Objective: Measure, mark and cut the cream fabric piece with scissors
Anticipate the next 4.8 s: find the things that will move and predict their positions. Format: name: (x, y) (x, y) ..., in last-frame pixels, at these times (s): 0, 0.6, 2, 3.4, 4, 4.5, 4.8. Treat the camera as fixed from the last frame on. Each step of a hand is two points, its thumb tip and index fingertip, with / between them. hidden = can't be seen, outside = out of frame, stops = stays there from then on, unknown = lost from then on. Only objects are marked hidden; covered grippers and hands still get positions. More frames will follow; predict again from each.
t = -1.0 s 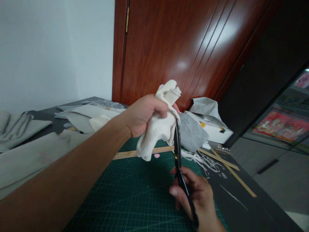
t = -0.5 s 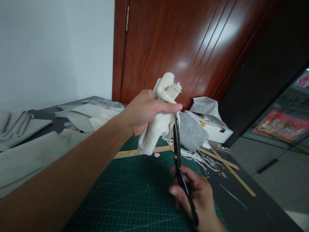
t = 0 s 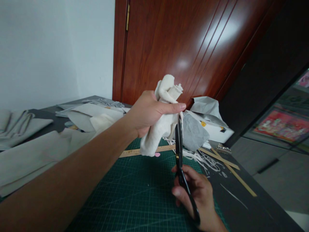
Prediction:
left hand: (192, 110)/(176, 106) (189, 111)/(181, 106) (193, 111)/(183, 107) stops
right hand: (168, 188)/(172, 175) (173, 197)/(172, 174) (174, 195)/(173, 174) (170, 190)/(174, 175) (170, 190)/(174, 176) (169, 188)/(173, 175) (168, 189)/(173, 175)

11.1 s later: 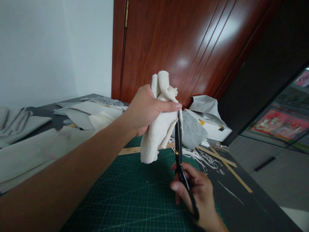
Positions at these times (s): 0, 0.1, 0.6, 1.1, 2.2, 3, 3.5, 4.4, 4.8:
cream fabric piece: (161, 120) (161, 120) (161, 120) (159, 118) (157, 120) (159, 123) (159, 123) (158, 127) (159, 128)
left hand: (182, 111)/(178, 93) (182, 111)/(178, 93) (181, 110)/(179, 93) (171, 108)/(175, 95) (181, 107)/(175, 88) (183, 106)/(177, 103) (188, 106)/(175, 104) (189, 106)/(176, 106) (192, 107)/(176, 107)

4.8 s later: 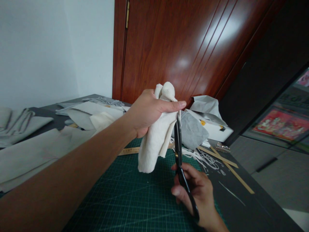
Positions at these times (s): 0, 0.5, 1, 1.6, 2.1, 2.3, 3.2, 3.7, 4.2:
cream fabric piece: (159, 128) (160, 128) (161, 129) (160, 128) (160, 128) (160, 128) (159, 128) (159, 126) (162, 119)
left hand: (192, 107)/(176, 107) (194, 106)/(176, 106) (195, 109)/(179, 109) (196, 106)/(180, 108) (197, 105)/(181, 108) (197, 105)/(180, 108) (192, 109)/(181, 109) (173, 113)/(187, 107) (178, 110)/(183, 93)

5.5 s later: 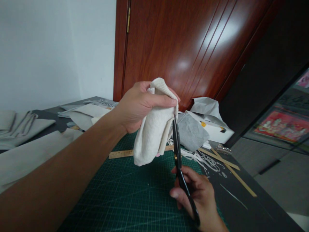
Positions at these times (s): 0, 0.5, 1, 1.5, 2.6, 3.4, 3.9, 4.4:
cream fabric piece: (155, 124) (154, 126) (153, 126) (156, 130) (158, 130) (159, 134) stops
left hand: (178, 106)/(178, 99) (182, 103)/(175, 99) (180, 105)/(174, 103) (187, 110)/(178, 107) (189, 104)/(173, 111) (193, 108)/(179, 113) stops
right hand: (165, 193)/(171, 175) (165, 195)/(171, 176) (168, 205)/(171, 177) (171, 204)/(172, 176) (172, 207)/(171, 174) (171, 205)/(171, 175) (171, 200)/(172, 176) (170, 198)/(172, 176)

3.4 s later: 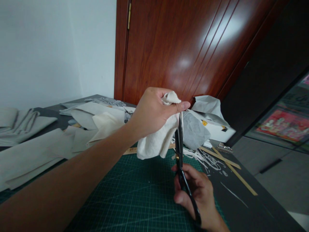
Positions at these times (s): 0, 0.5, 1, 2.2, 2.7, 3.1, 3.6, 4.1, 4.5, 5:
left hand: (195, 105)/(181, 111) (196, 105)/(181, 111) (195, 104)/(181, 112) (192, 105)/(176, 112) (192, 105)/(176, 113) (187, 106)/(179, 110) (178, 110)/(184, 103) (183, 100)/(181, 96) (184, 98)/(178, 99) (188, 104)/(183, 107)
right hand: (172, 202)/(172, 172) (172, 197)/(173, 174) (171, 196)/(173, 174) (167, 189)/(172, 175) (167, 188)/(172, 176) (165, 189)/(171, 176) (167, 188)/(173, 173) (167, 190)/(173, 174) (171, 198)/(171, 174) (170, 193)/(170, 170)

